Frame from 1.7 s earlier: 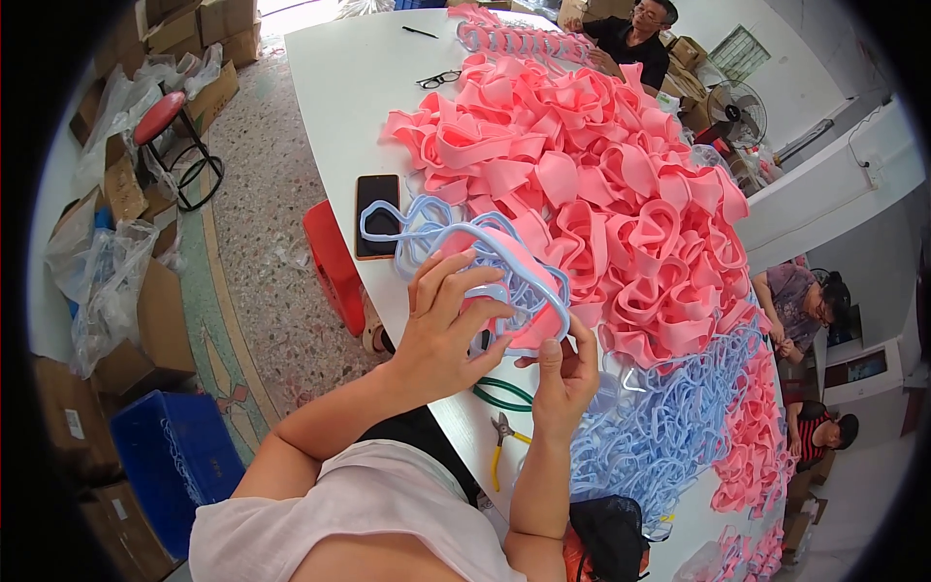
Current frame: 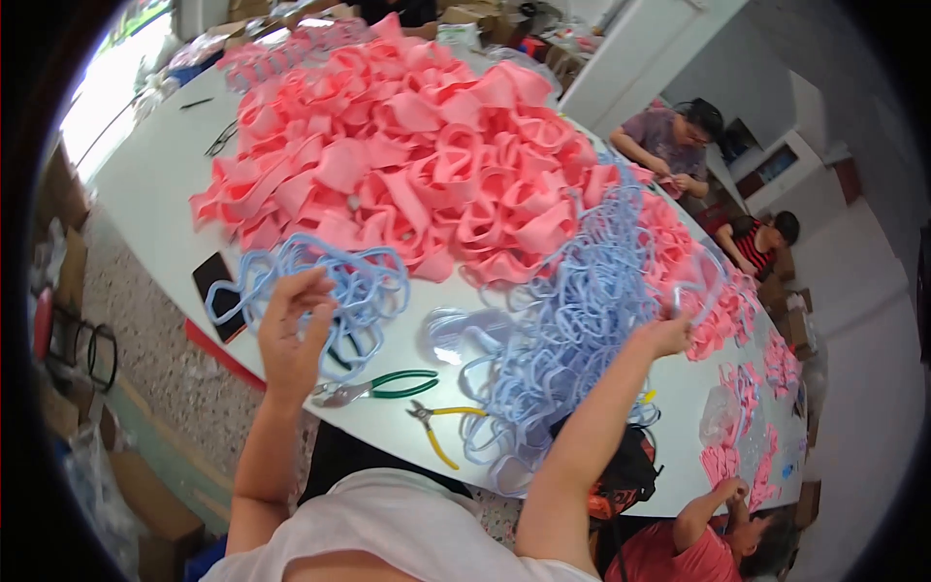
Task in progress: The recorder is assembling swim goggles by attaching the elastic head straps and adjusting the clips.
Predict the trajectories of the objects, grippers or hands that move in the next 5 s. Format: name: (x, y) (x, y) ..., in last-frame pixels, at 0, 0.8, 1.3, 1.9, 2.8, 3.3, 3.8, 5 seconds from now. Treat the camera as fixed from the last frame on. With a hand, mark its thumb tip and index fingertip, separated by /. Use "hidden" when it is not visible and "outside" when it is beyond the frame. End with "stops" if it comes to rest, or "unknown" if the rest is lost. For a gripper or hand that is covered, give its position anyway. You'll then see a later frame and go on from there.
assembled pink and blue swim goggles: (694, 287) (644, 359) stops
light blue goggle frame: hidden hidden (326, 259) (339, 280) (357, 310) (377, 333) stops
pink silicone goggle skirt: hidden hidden hidden (433, 211) (355, 328) (376, 339) (379, 342) (383, 344)
left hand: (325, 315)/(314, 276) (399, 546)/(416, 563) (288, 265)/(273, 241) (272, 276)/(290, 280) (302, 291)/(315, 286) (328, 315)/(330, 315) (328, 318)/(337, 322) (348, 339)/(340, 317)
right hand: (680, 304)/(678, 313) (515, 264)/(513, 249) (380, 273)/(392, 267) (420, 205)/(437, 195) (400, 264)/(384, 261) (415, 324)/(408, 309) (420, 324)/(415, 313) (425, 326)/(423, 311)

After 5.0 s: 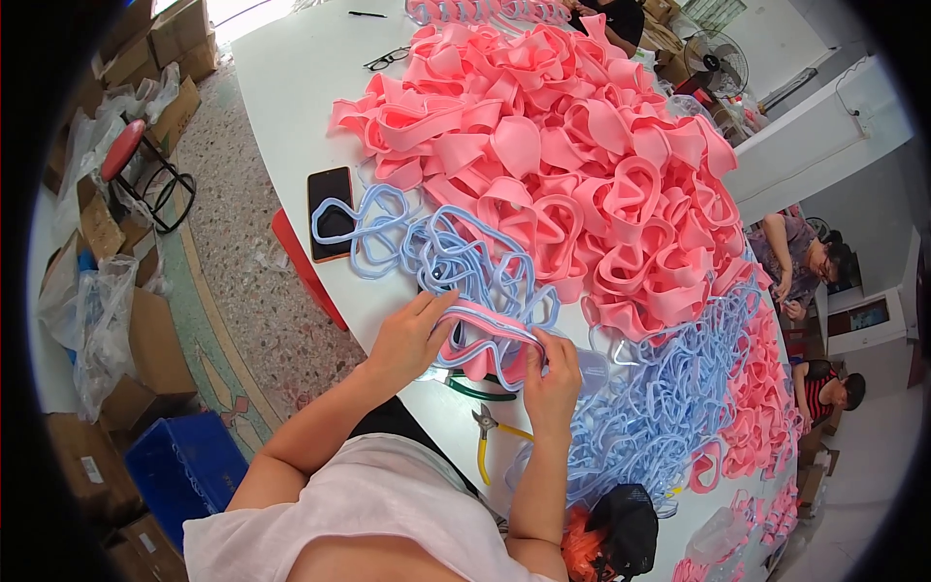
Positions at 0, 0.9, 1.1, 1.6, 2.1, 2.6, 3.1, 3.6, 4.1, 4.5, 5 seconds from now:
pink silicone goggle skirt: (484, 343) (487, 351) (474, 349) (487, 357) (482, 346) (491, 350) (487, 348) (490, 343) (501, 345) (490, 344) (504, 348)
left hand: (452, 322)/(455, 297) (436, 299)/(453, 291) (426, 289)/(444, 280) (438, 299)/(453, 291) (432, 292)/(447, 286) (443, 297)/(456, 290) (444, 296)/(454, 289) (454, 301)/(454, 279) (450, 325)/(455, 291) (441, 314)/(452, 292) (457, 323)/(464, 294)
right hand: (534, 345)/(538, 329) (558, 377)/(561, 333) (543, 399)/(526, 344) (554, 385)/(546, 350) (531, 400)/(530, 350) (513, 389)/(509, 349) (517, 393)/(509, 345) (499, 387)/(506, 353) (519, 387)/(523, 365) (513, 389)/(519, 374) (532, 386)/(530, 370)

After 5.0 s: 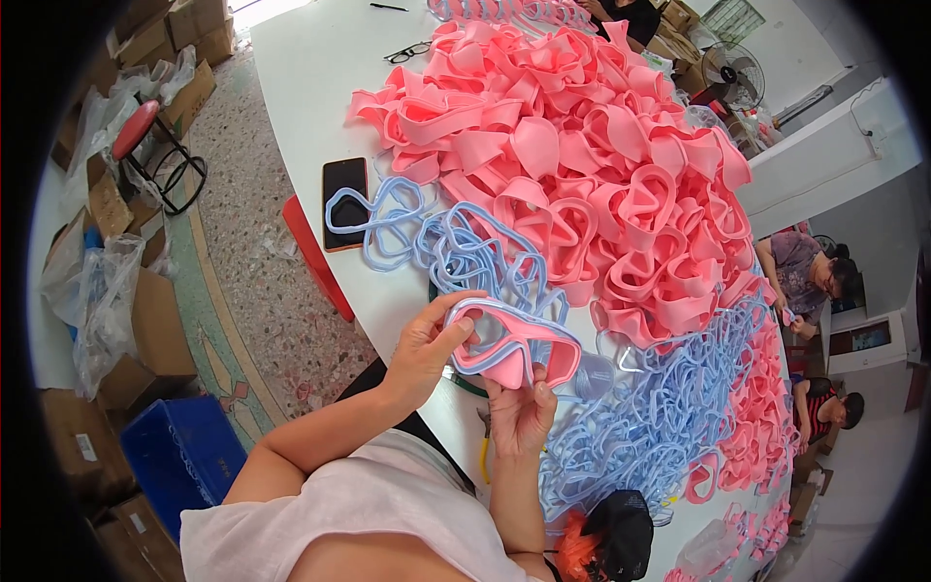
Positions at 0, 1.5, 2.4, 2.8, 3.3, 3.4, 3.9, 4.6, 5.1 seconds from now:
light blue goggle frame: (511, 339) (500, 369) (502, 365) (496, 365) (496, 363) (500, 363) (488, 375) (488, 409) (472, 387)
pink silicone goggle skirt: (512, 348) (499, 378) (501, 375) (494, 375) (492, 374) (496, 374) (486, 386) (484, 417) (470, 395)
left hand: (467, 320)/(475, 291) (473, 360)/(462, 349) (464, 338)/(473, 326) (466, 330)/(471, 331) (459, 343)/(464, 327) (460, 339)/(466, 325) (454, 349)/(460, 335) (451, 438)/(475, 362) (446, 409)/(451, 337)
right hand: (539, 387)/(537, 371) (531, 396)/(558, 375) (539, 367)/(543, 346) (534, 364)/(540, 349) (533, 367)/(538, 350) (533, 367)/(540, 350) (520, 372)/(530, 358) (532, 398)/(535, 375) (580, 376)/(583, 353)

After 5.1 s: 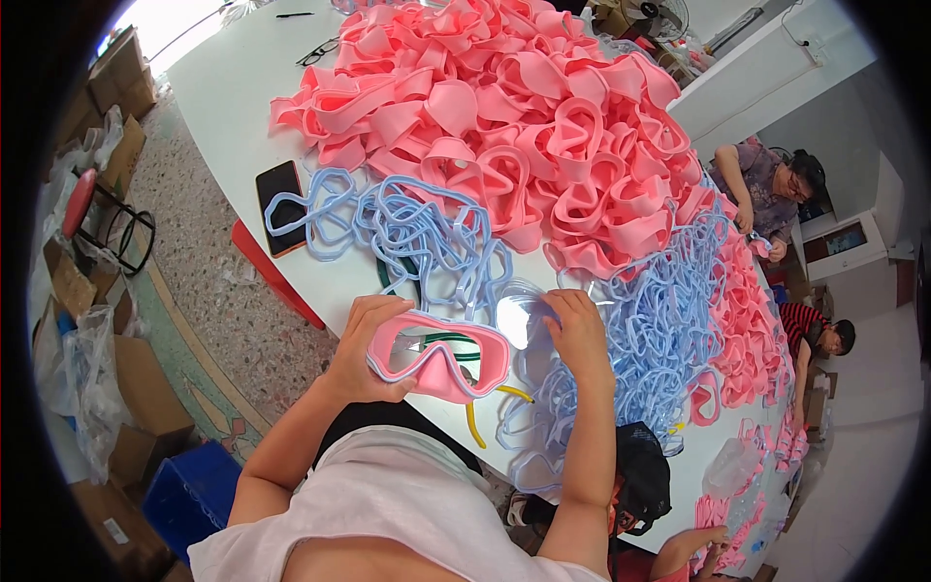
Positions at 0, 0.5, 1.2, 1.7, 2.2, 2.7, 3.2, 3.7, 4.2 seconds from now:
light blue goggle frame: (438, 349) (449, 336) (446, 334) (446, 336) (446, 340) (448, 369) (437, 327) (446, 348) (458, 341)
pink silicone goggle skirt: (438, 358) (451, 344) (450, 342) (450, 345) (449, 348) (448, 378) (435, 336) (444, 357) (457, 351)
clear goggle lens with pale blue rim: (527, 316) (465, 336) (444, 338) (444, 339) (443, 344) (447, 362) (438, 324) (446, 345) (459, 338)
left hand: (419, 379)/(405, 304) (431, 370)/(413, 297) (440, 375)/(412, 345) (439, 376)/(414, 349) (438, 380)/(411, 361) (427, 397)/(403, 379) (423, 338)/(429, 313) (440, 355)/(438, 338) (418, 324)/(424, 266)
right hand: (550, 320)/(547, 296) (530, 333)/(519, 295) (471, 363)/(455, 322) (472, 366)/(457, 327) (472, 368)/(455, 328) (475, 369)/(474, 336) (470, 337)/(482, 320) (467, 341)/(479, 332) (477, 340)/(490, 326)

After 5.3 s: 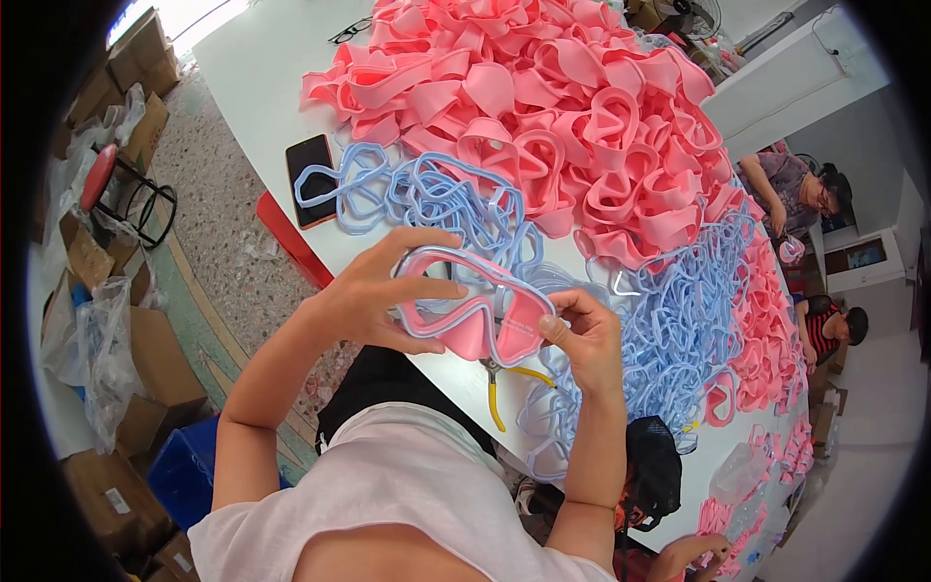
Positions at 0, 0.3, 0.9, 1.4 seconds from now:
left hand: (436, 342)/(462, 292) (431, 321)/(441, 274) (440, 336)/(448, 297) (444, 329)/(443, 284)
right hand: (538, 320)/(540, 301) (520, 352)/(532, 316) (537, 313)/(532, 288) (597, 310)/(613, 290)

